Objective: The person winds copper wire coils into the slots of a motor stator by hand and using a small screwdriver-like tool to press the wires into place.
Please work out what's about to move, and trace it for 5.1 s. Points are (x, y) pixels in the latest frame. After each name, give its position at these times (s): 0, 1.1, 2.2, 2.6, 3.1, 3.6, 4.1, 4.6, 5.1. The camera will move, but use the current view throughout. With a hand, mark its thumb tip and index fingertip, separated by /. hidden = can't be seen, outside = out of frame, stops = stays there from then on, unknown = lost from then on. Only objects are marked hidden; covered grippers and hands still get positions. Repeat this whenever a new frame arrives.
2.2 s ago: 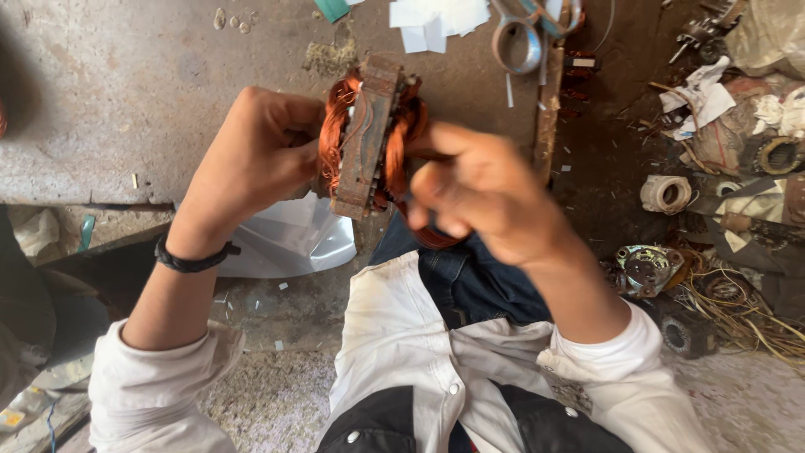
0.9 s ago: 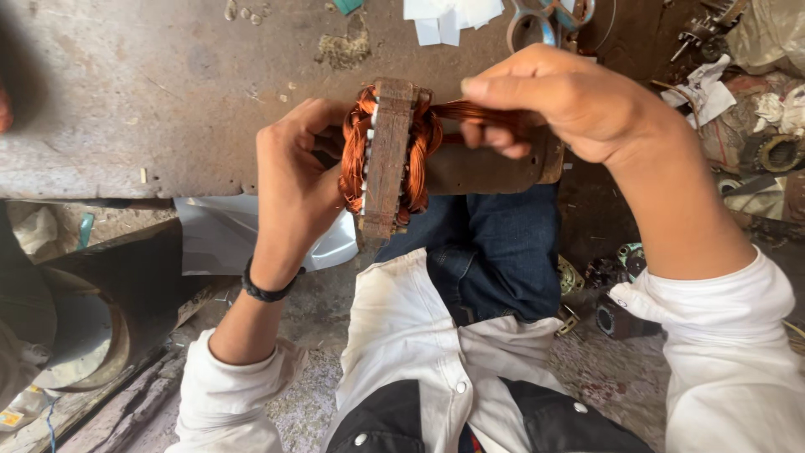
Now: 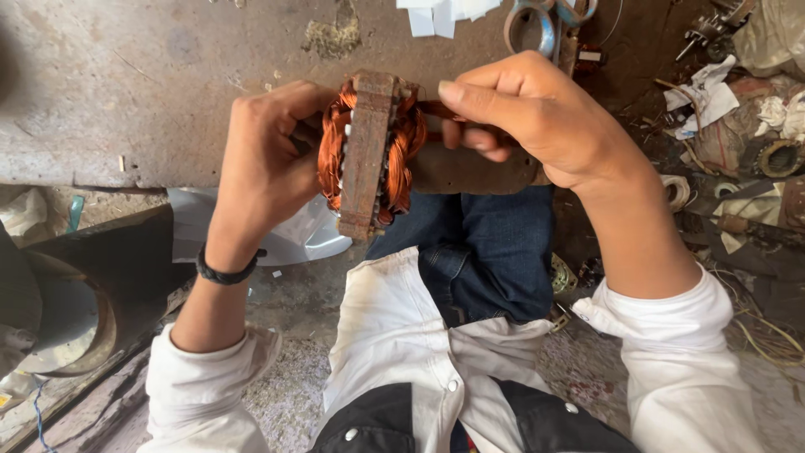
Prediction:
left hand: (357, 129)/(350, 106) (365, 132)/(352, 124) (362, 124)/(344, 124) (360, 124)/(346, 119) (363, 126)/(352, 118) (344, 125)/(319, 105) (358, 167)/(356, 161) (345, 152)/(343, 152) (330, 143)/(321, 131)
right hand: (455, 93)/(454, 142) outside/(483, 429) (506, 120)/(494, 57) (507, 122)/(494, 83) (457, 146)/(440, 154) (422, 172)/(419, 170) (402, 165)/(400, 164) (406, 169)/(427, 139) (419, 133)/(424, 145)

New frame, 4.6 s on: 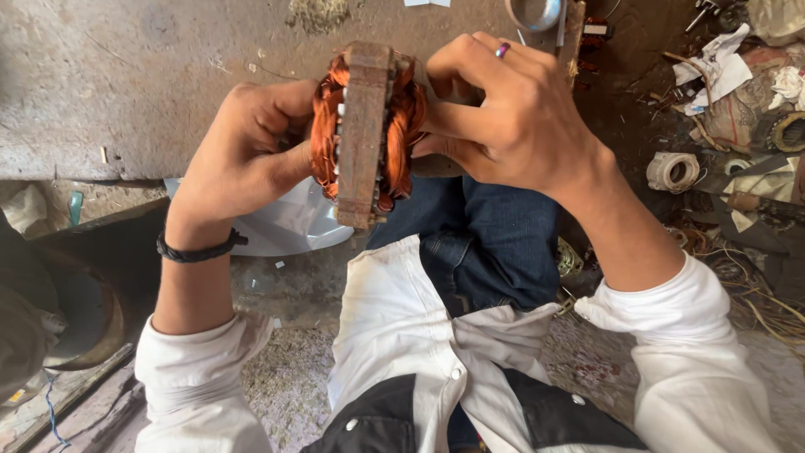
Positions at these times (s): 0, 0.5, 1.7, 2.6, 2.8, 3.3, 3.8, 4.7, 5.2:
motor stator with copper windings: (365, 135) (359, 146) (354, 149) (347, 148) (347, 150) (319, 137) (353, 149) (345, 155) (364, 143)
left hand: (339, 137)/(337, 138) (322, 128)/(312, 116) (339, 130)/(343, 119) (318, 121)/(331, 118) (329, 126)/(329, 122) (338, 123)/(324, 108) (332, 129)/(336, 120) (300, 112)/(293, 137) (342, 141)/(329, 134)
right hand: (402, 153)/(424, 121) (416, 115)/(421, 128) (408, 140)/(425, 151) (399, 154)/(415, 149) (402, 150)/(417, 150) (395, 147)/(390, 125) (405, 152)/(421, 156) (405, 156)/(415, 154) unknown

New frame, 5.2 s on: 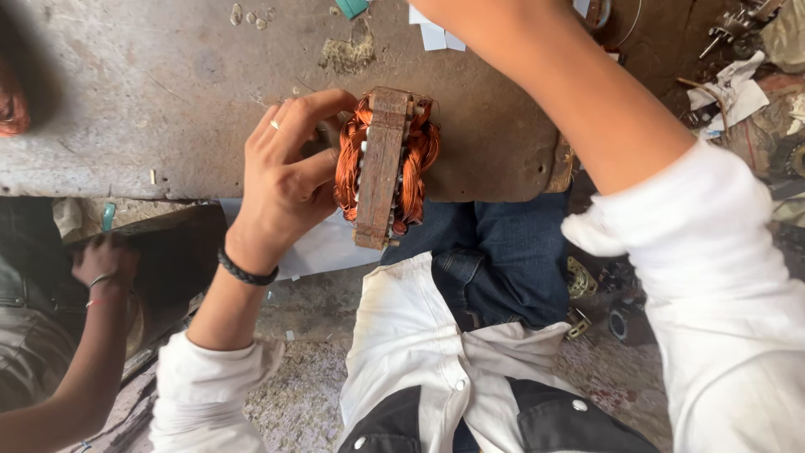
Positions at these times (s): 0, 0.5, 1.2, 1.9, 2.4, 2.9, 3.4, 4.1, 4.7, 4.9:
motor stator with copper windings: (384, 166) (386, 169) (358, 144) (368, 146) (367, 149) (372, 143) (347, 146) (365, 158) (342, 145) (350, 149)
small red-handled screwdriver: hidden (605, 31) (521, 130) (465, 197) (458, 195) (460, 197) (476, 208) (472, 205) (446, 194) (450, 200)
left hand: (363, 164)/(352, 157) (379, 156)/(367, 144) (358, 144)/(356, 123) (352, 140)/(353, 122) (353, 151)/(346, 122) (352, 129)/(352, 109) (341, 136)/(335, 111) (342, 151)/(359, 109) (334, 146)/(343, 115) (326, 153)/(335, 124)

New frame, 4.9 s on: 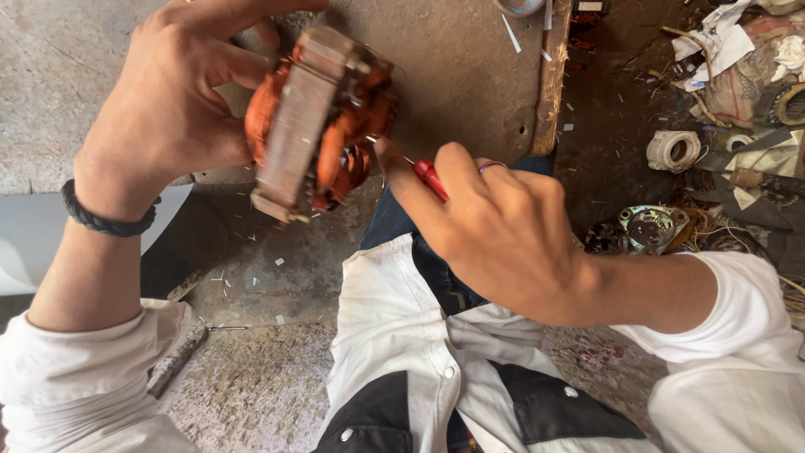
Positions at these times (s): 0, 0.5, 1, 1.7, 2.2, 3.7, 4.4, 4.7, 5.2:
motor stator with copper windings: (311, 123) (321, 129) (327, 132) (307, 124) (314, 137) (344, 136) (342, 139) (340, 140) (327, 128)
small red-handled screwdriver: (425, 174) (463, 170) (447, 181) (424, 163) (464, 187) hidden hidden hidden hidden
left hand: (284, 129)/(290, 95) (298, 137)/(293, 98) (301, 144)/(296, 106) (292, 132)/(300, 100) (284, 124)/(279, 107) (311, 136)/(316, 97) (312, 115)/(308, 96) (303, 139)/(308, 101) (294, 124)/(309, 93)
right hand: (443, 186)/(390, 144) (446, 176)/(411, 151) (454, 185)/(405, 158) (434, 168)/(388, 142) (457, 184)/(409, 164) outside (387, 158)/(386, 137) (402, 172)/(402, 162) (414, 154)/(390, 145)

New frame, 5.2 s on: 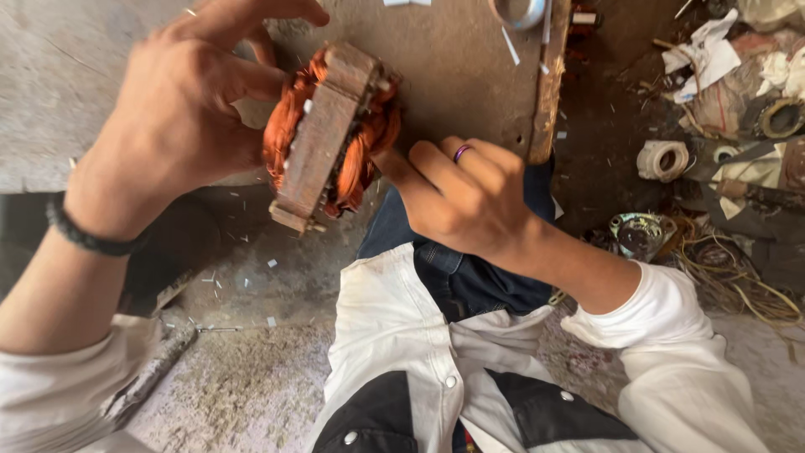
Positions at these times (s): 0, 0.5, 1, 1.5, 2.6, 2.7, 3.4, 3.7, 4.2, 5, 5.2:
motor stator with copper windings: (327, 133) (331, 130) (341, 137) (339, 139) (350, 133) (351, 132) (341, 135) (338, 135) (341, 134) (309, 98) (309, 99)
small white insulation paper piece: outside outside (450, 27) (485, 174) (444, 184) (396, 164) hidden hidden hidden (348, 132) (343, 132)
left hand: (294, 129)/(310, 99) (270, 129)/(275, 131) (327, 207)/(296, 145) (325, 210)/(323, 123) (330, 192)/(327, 122) (330, 191)/(328, 123) (338, 202)/(325, 116) (328, 209)/(322, 118) (354, 254)/(288, 91) (259, 191)/(219, 49) (254, 191)/(225, 54)
right hand: (413, 161)/(390, 152) (412, 167)/(403, 162) (443, 127)/(442, 53) (506, 181)/(488, 172) (474, 176)/(460, 168) (426, 172)/(426, 161) (388, 158)/(406, 162) (391, 155)/(401, 156) (395, 153)/(397, 148) (376, 140)/(371, 126) (366, 138)/(364, 127)

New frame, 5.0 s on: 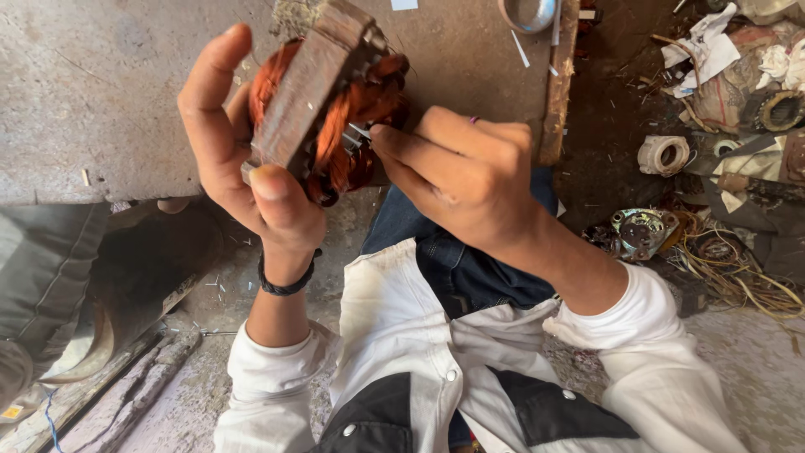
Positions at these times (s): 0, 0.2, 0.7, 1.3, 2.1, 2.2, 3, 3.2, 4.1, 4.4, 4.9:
motor stator with copper windings: (317, 101) (317, 102) (324, 106) (316, 99) (365, 90) (364, 83) (371, 79) (379, 79) (427, 57) (431, 58) (392, 98)
left hand: (271, 194)/(226, 54) (266, 195)/(233, 59) (277, 200)/(232, 70) (267, 183)/(228, 49) (389, 56)/outside (387, 44)/outside (419, 58)/outside (419, 87)/(380, 16) (492, 57)/(381, 35) (507, 54)/outside (440, 117)/outside
right hand: (383, 141)/(379, 128) (373, 140)/(372, 128) (378, 142)/(378, 130) (388, 150)/(362, 128) (424, 158)/(430, 125) (426, 196)/(425, 139) (357, 250)/(366, 168) (403, 161)/(400, 146) (448, 110)/(458, 127) (426, 111)/(435, 121) (625, 341)/(623, 409)

